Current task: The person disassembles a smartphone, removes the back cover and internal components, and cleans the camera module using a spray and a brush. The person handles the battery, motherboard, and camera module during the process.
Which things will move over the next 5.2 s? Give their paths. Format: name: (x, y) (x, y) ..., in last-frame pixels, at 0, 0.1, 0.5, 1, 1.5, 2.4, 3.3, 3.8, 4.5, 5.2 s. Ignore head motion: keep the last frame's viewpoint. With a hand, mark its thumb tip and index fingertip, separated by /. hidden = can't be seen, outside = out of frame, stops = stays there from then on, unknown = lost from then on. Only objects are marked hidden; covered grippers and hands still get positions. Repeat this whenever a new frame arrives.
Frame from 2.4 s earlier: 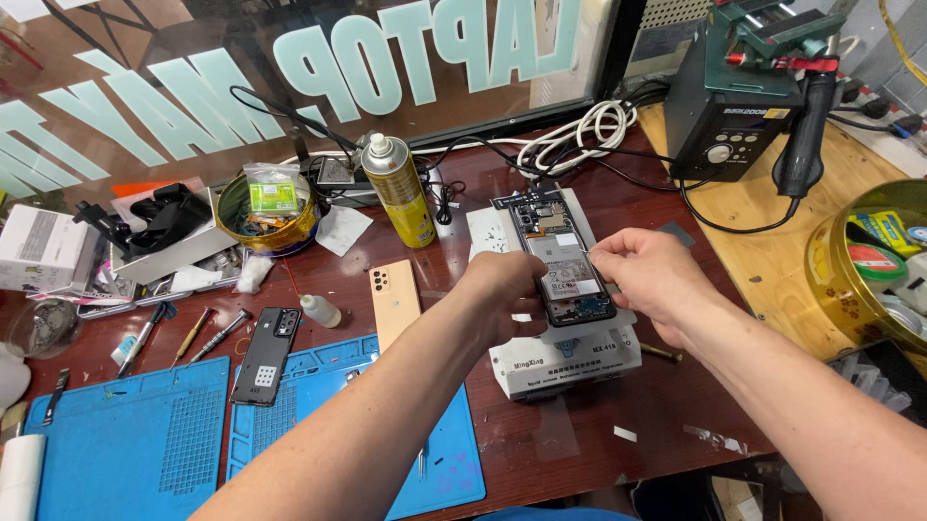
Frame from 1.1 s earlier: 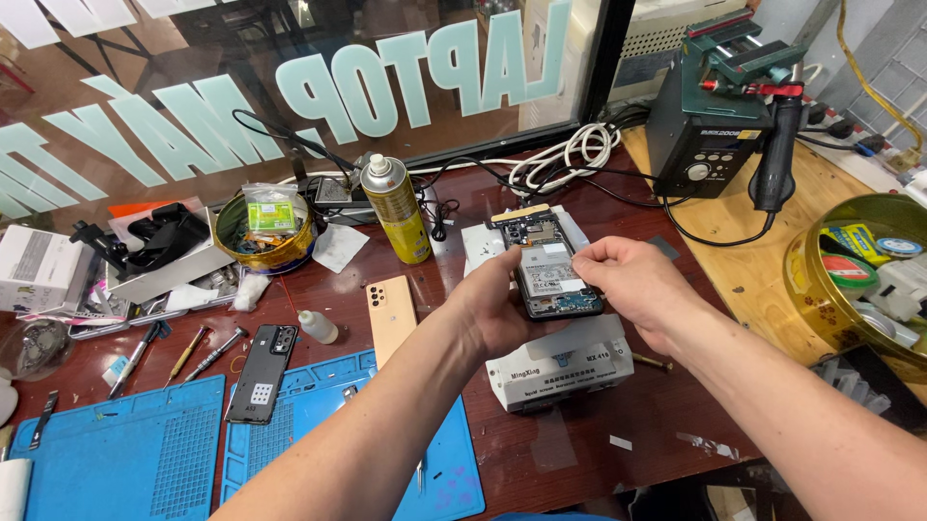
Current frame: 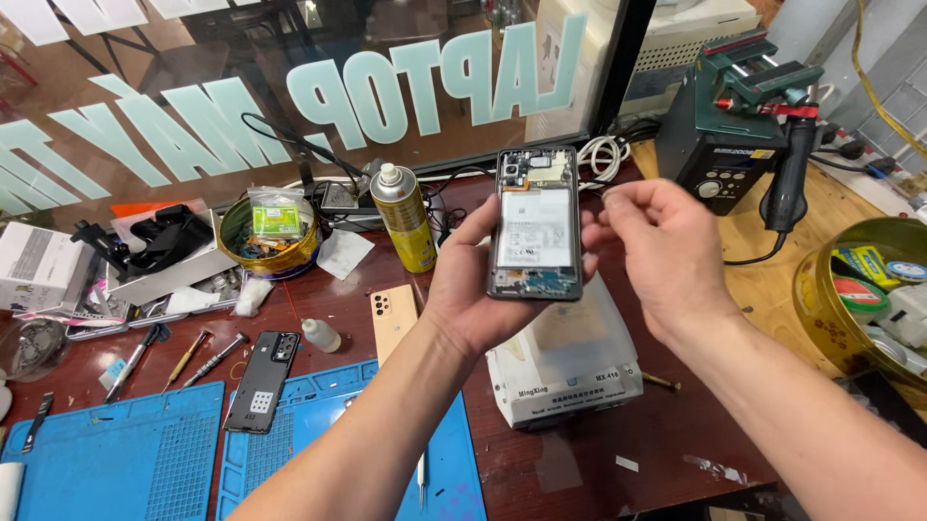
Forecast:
opened smartphone with exposed battery: (536, 224) (518, 205) (498, 197) (463, 253) (448, 252) (443, 260) (406, 261) (412, 256) (411, 286) (423, 302)
left hand: (498, 196)/(567, 197) (490, 177)/(533, 173) (431, 156)/(504, 163) (381, 220)/(473, 228) (382, 266)/(438, 230) (370, 249)/(439, 237) (336, 235)/(411, 224) (341, 219)/(422, 222) (338, 270)/(423, 253) (379, 303)/(428, 286)
right hand: (614, 199)/(606, 199) (626, 181)/(619, 178) (552, 193)/(544, 195) (550, 189)/(546, 194) (501, 253)/(494, 242) (490, 267)/(493, 262) (474, 287)/(472, 292) (472, 289)/(467, 297) (462, 303)/(459, 310) (451, 298)/(451, 294)

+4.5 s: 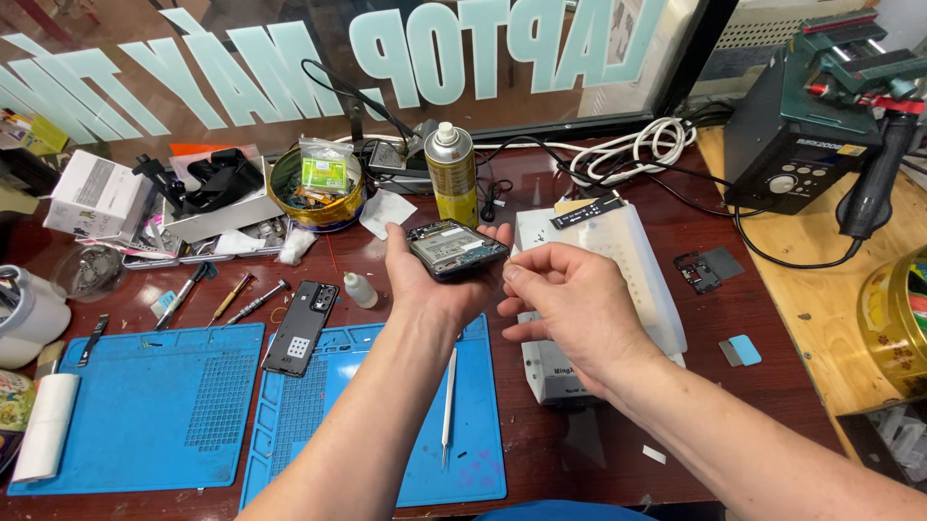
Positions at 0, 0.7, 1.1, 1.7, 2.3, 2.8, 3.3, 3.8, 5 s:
opened smartphone with exposed battery: (455, 249) (464, 267) (466, 265) (469, 237) (456, 238) (454, 240) (455, 237) (451, 255) (469, 255)
left hand: (386, 225)/(471, 218) (421, 263)/(471, 252) (419, 233)/(478, 245) (401, 199)/(483, 207) (394, 214)/(478, 199) (406, 202)/(478, 206) (426, 195)/(483, 210) (399, 225)/(478, 222) (412, 237)/(496, 239)
right hand: (511, 270)/(506, 276) (505, 261)/(504, 259) (504, 264)/(509, 261) (516, 259)/(518, 269) (515, 239)/(500, 250) (520, 252)/(513, 270) (526, 263)/(524, 277) (508, 248)/(506, 263) (520, 229)/(517, 228)

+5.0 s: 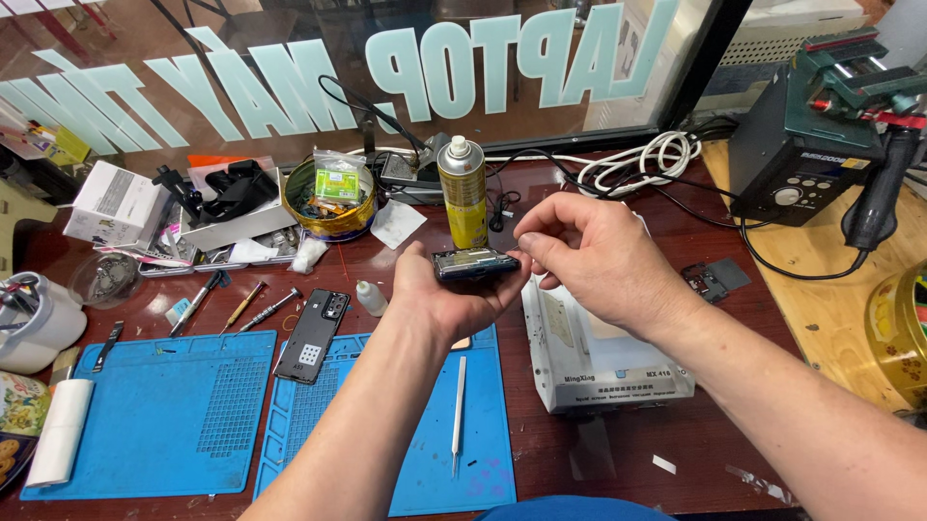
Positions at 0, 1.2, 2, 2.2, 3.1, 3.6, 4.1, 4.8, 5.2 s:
opened smartphone with exposed battery: (474, 265) (320, 350) (255, 338) (197, 341) (148, 292) (141, 293) (138, 301) stops
left hand: (418, 247)/(500, 250) (276, 317)/(337, 342) (191, 304)/(262, 320) (121, 317)/(211, 326) (95, 271)/(164, 284) (86, 273)/(158, 279) (84, 282)/(157, 295) (81, 288)/(153, 299) (86, 289)/(162, 300)
right hand: (524, 238)/(521, 238) (454, 346)/(465, 348) (318, 296)/(327, 311) (280, 299)/(294, 300) (258, 292)/(280, 279) (258, 290)/(268, 272) (254, 284)/(267, 263) (265, 281)/(261, 261) (261, 285)/(255, 269)

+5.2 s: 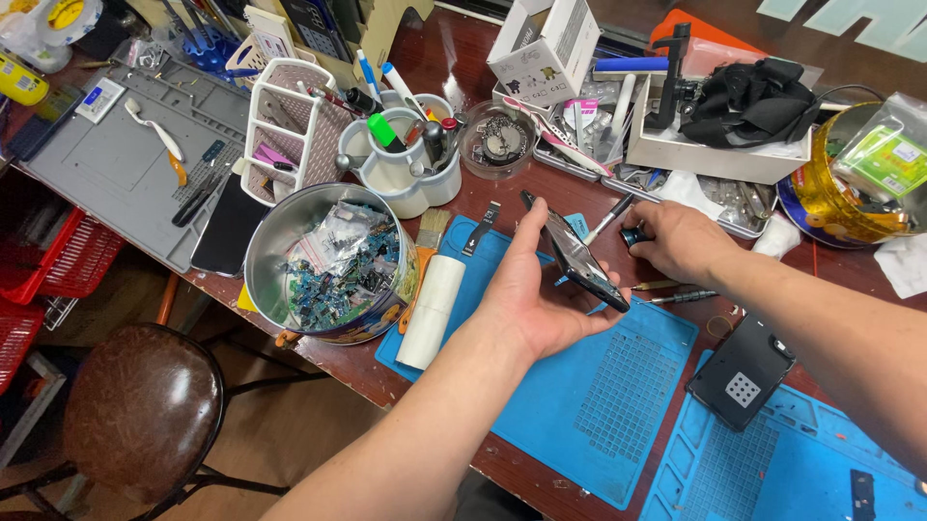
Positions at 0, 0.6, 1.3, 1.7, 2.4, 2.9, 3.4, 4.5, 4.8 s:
opened smartphone with exposed battery: (577, 253) (726, 236) outside outside outside outside outside outside outside
small dark blue pry blade: (634, 236) outside hidden hidden hidden hidden hidden hidden hidden
left hand: (535, 201)/(588, 249) (664, 189)/(755, 227) outside outside outside outside outside outside outside
right hand: (635, 253)/(631, 225) (894, 242)/(885, 225) outside unknown

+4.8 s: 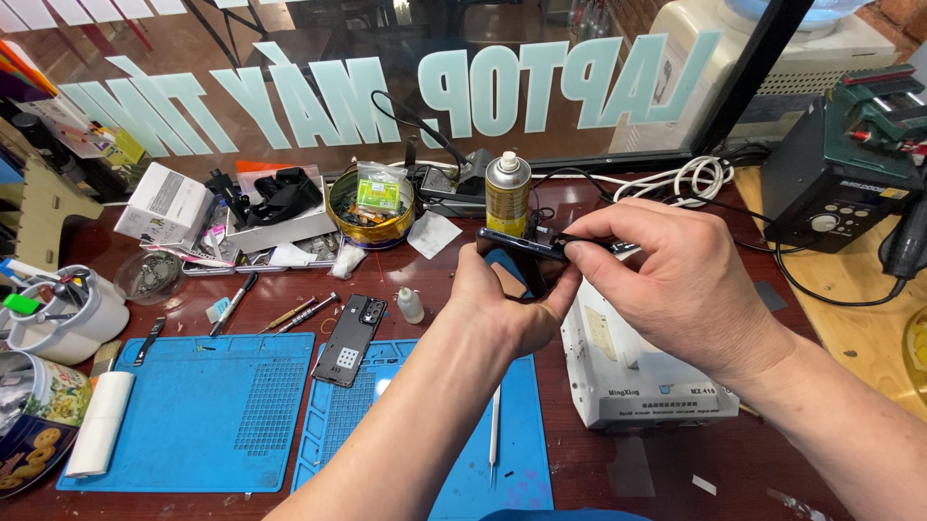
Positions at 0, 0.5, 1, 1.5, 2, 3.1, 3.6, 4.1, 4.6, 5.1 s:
opened smartphone with exposed battery: (523, 256) (524, 256) (524, 253) (524, 252) (509, 263) (505, 271) (513, 278) (496, 259) (502, 266) (502, 268)
small dark blue pry blade: (565, 240) (563, 243) (565, 241) (562, 250) (550, 268) (545, 278) (548, 273) (570, 212) (539, 249) (537, 253)
left hand: (484, 241)/(536, 233) (488, 237)/(537, 234) (482, 233)/(536, 237) (481, 225)/(535, 239) (474, 226)/(528, 233) (472, 247)/(530, 242) (479, 245)/(524, 257) (467, 232)/(522, 244) (456, 222)/(527, 231) (469, 227)/(534, 231)
right hand: (580, 253)/(574, 238) (575, 253)/(573, 240) (577, 254)/(571, 240) (575, 259)/(573, 246) (556, 274)/(552, 263) (556, 288)/(555, 275) (543, 282)/(547, 290) (572, 227)/(564, 227) (553, 255)/(543, 232) (548, 259)/(542, 240)

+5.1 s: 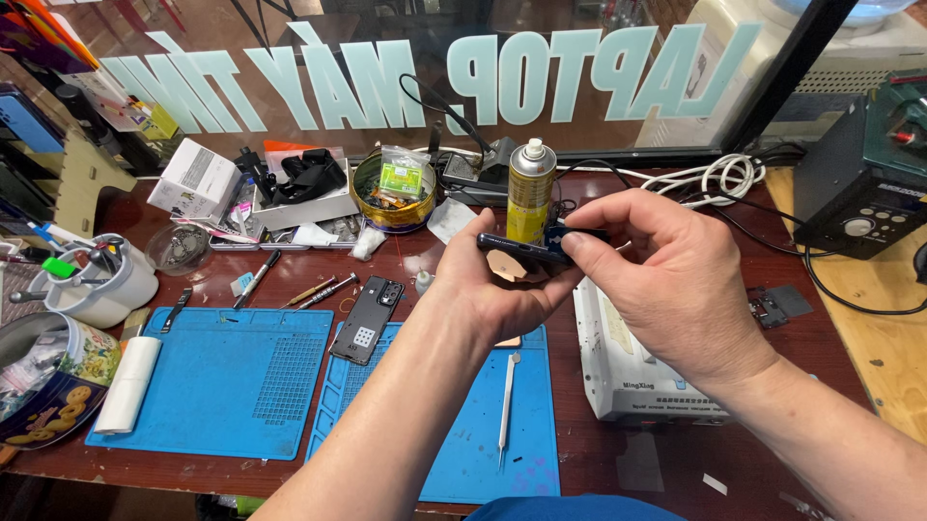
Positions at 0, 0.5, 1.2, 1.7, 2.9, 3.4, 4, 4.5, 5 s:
opened smartphone with exposed battery: (523, 253) (522, 254) (527, 266) (531, 277) (528, 260) (533, 254) (532, 259) (530, 261) (527, 249)
small dark blue pry blade: (562, 237) (558, 253) (560, 257) (556, 271) (592, 221) (590, 226) (576, 241) (572, 245) (595, 228)
left hand: (493, 211)/(558, 218) (495, 211)/(551, 215) (491, 215)/(550, 228) (498, 228)/(555, 243) (482, 232)/(540, 227) (498, 225)/(556, 218) (507, 231)/(554, 216) (487, 242)/(549, 235) (472, 192)/(558, 224)
right hand: (573, 244)/(568, 224) (576, 262)/(577, 242) (568, 269)/(571, 251) (561, 278)/(566, 271) (590, 228)/(590, 213) (603, 233)/(594, 208) (589, 251)/(583, 230) (587, 256)/(579, 235) (601, 238)/(599, 216)

